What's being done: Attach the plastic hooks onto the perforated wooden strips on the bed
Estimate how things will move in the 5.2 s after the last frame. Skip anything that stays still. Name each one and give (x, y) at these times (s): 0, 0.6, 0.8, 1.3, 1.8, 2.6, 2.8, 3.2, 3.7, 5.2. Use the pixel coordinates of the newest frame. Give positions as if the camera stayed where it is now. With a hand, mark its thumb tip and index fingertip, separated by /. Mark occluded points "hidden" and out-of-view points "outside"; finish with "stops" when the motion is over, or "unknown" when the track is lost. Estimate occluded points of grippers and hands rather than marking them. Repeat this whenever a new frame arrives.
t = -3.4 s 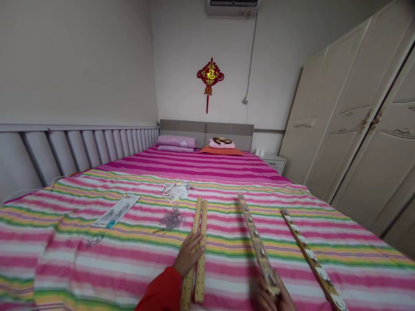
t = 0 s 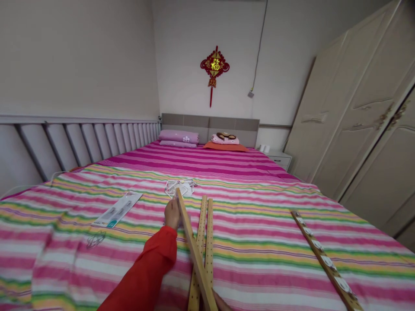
perforated wooden strip: (193, 246) (227, 249) (222, 249) (220, 246) stops
perforated wooden strip: (321, 256) (321, 256) (321, 256) (321, 256) (334, 267) (289, 245) (240, 228) (197, 225) (194, 239) (201, 244)
left hand: (175, 196)/(180, 203) (199, 228)/(201, 218) (212, 250)/(212, 235) (218, 266)/(217, 242) (217, 264)/(217, 242) (216, 261)/(214, 242) (217, 255)/(211, 234) (206, 231)/(203, 225) (189, 209)/(192, 215) (186, 199)/(188, 206)

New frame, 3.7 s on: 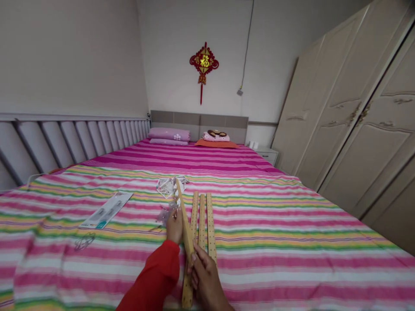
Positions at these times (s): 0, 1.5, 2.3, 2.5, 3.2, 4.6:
perforated wooden strip: (186, 233) (193, 238) (215, 237) (220, 237) (225, 239) (225, 238)
left hand: (181, 206)/(184, 211) (178, 196)/(180, 202) (176, 191)/(179, 197) (181, 197)/(181, 196) (196, 258)/(192, 247) outside

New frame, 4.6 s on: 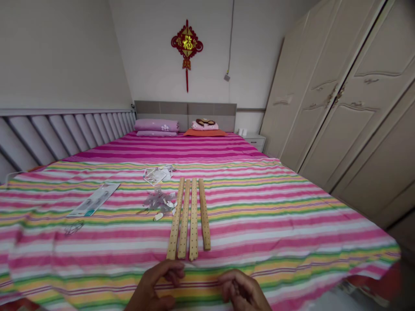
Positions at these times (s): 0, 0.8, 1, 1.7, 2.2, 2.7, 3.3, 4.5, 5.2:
white plastic hook: (158, 216) (158, 216) (158, 216) (158, 216) (175, 227) (205, 239) (210, 240) (208, 251) (207, 246)
left hand: (172, 295)/(181, 266) (155, 223)/(163, 246) (156, 224)/(163, 246) (156, 220)/(155, 217) (172, 229)/(170, 227) (202, 240)/(199, 240) (211, 246)/(212, 243) (211, 243)/(208, 238) (212, 248)/(206, 233)
right hand: (241, 296)/(223, 275) (240, 216)/(235, 243) (237, 219)/(233, 247) (224, 230)/(224, 260) (206, 243)/(211, 250) (209, 240)/(209, 238) (211, 233)/(213, 236) (209, 246)/(208, 242) (218, 245)/(215, 242)

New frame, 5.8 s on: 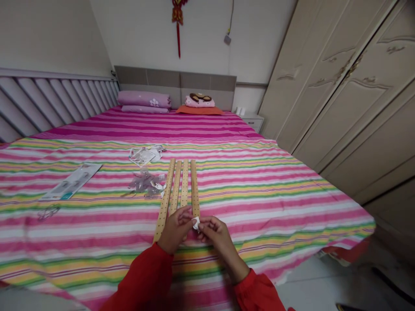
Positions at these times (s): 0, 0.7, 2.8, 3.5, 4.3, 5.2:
white plastic hook: hidden hidden hidden (161, 193) (169, 205) (196, 201)
left hand: (197, 219)/(193, 207) (194, 218)/(197, 211) (189, 222)/(196, 210) (156, 207)/(157, 205) (164, 201)/(166, 198) (196, 200)/(193, 199)
right hand: (200, 223)/(199, 221) (198, 214)/(202, 216) (198, 212)/(202, 216) (163, 193)/(167, 195) (171, 206)/(175, 202) (196, 197)/(199, 198)

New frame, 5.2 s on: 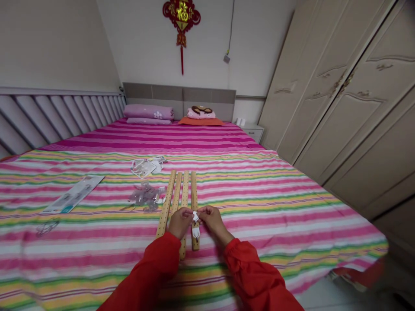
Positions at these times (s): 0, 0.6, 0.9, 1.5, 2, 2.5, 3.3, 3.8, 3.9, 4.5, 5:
white plastic hook: (160, 201) (160, 201) (160, 201) (160, 201) (160, 201) (160, 201) (160, 199) (176, 210) (181, 214) (189, 219) (190, 218)
left hand: (195, 215)/(193, 214) (192, 216)/(194, 215) (192, 216)/(194, 215) (189, 218)/(198, 214) (188, 227)/(198, 217) (188, 228)/(198, 217) (162, 199)/(161, 203) (175, 210)/(174, 210) (179, 213)/(178, 213) (188, 217)/(188, 216) (193, 219)/(190, 210)

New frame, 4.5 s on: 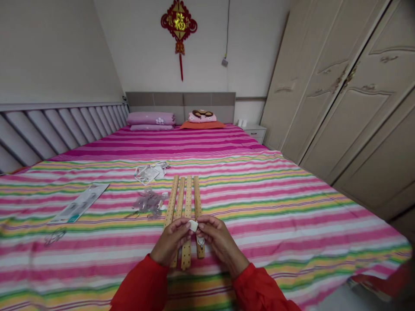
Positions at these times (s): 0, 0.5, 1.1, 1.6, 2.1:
white plastic hook: (193, 225) (194, 224) (195, 223) (199, 209) (199, 210)
left hand: (192, 224)/(192, 222) (197, 226)/(194, 216) (197, 222)/(197, 221) (201, 208)/(197, 207) (197, 209)/(197, 208)
right hand: (200, 225)/(199, 220) (197, 223)/(200, 222) (202, 219)/(201, 220) (200, 207)/(203, 210) (199, 207)/(203, 210)

